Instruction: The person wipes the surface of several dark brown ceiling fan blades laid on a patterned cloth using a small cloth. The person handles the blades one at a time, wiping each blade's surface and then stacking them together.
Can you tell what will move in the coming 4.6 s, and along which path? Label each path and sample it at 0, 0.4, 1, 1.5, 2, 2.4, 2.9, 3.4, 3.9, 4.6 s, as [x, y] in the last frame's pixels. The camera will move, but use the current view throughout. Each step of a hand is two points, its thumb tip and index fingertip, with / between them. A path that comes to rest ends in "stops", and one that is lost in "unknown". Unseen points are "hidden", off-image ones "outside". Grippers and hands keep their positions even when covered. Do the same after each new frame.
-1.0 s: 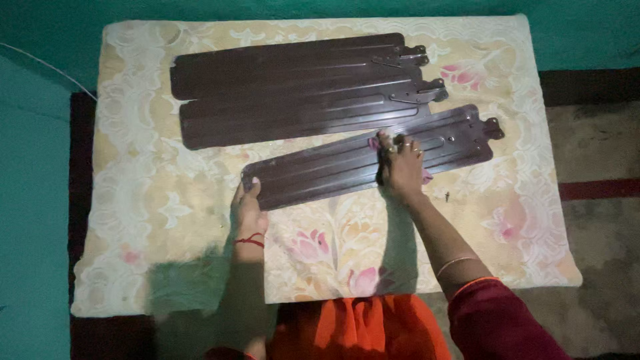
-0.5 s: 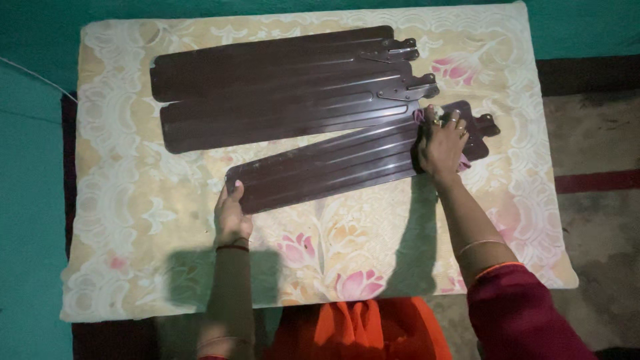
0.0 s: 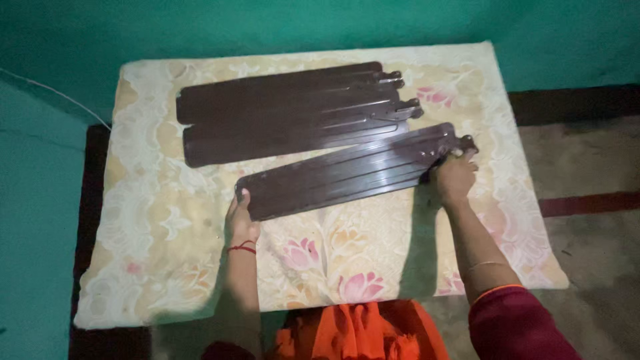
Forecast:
dark brown fan blade: [350, 172] [344, 192] [351, 191] [348, 181] [327, 176] [310, 156] [316, 145] [321, 152] [317, 152] [333, 171]
small pink patterned wiping cloth: [445, 162] [409, 186] [417, 188] [413, 179] [399, 162] [396, 116] [380, 98] [360, 116] [355, 116] [350, 85]
left hand: [244, 190]/[245, 183] [237, 196]/[236, 188] [230, 190]/[229, 185] [231, 182]/[232, 176] [171, 188]/[192, 159] [247, 169]/[245, 164] [249, 163]/[248, 162] [256, 171]/[257, 169] [257, 171]/[263, 190] [285, 108]/[276, 93]
right hand: [441, 161]/[450, 156] [398, 196]/[411, 172] [415, 201]/[412, 186] [414, 189]/[411, 181] [398, 174]/[400, 172] [397, 124]/[395, 105] [385, 112]/[376, 110] [371, 139]/[360, 117] [364, 131]/[358, 115] [362, 79]/[355, 71]

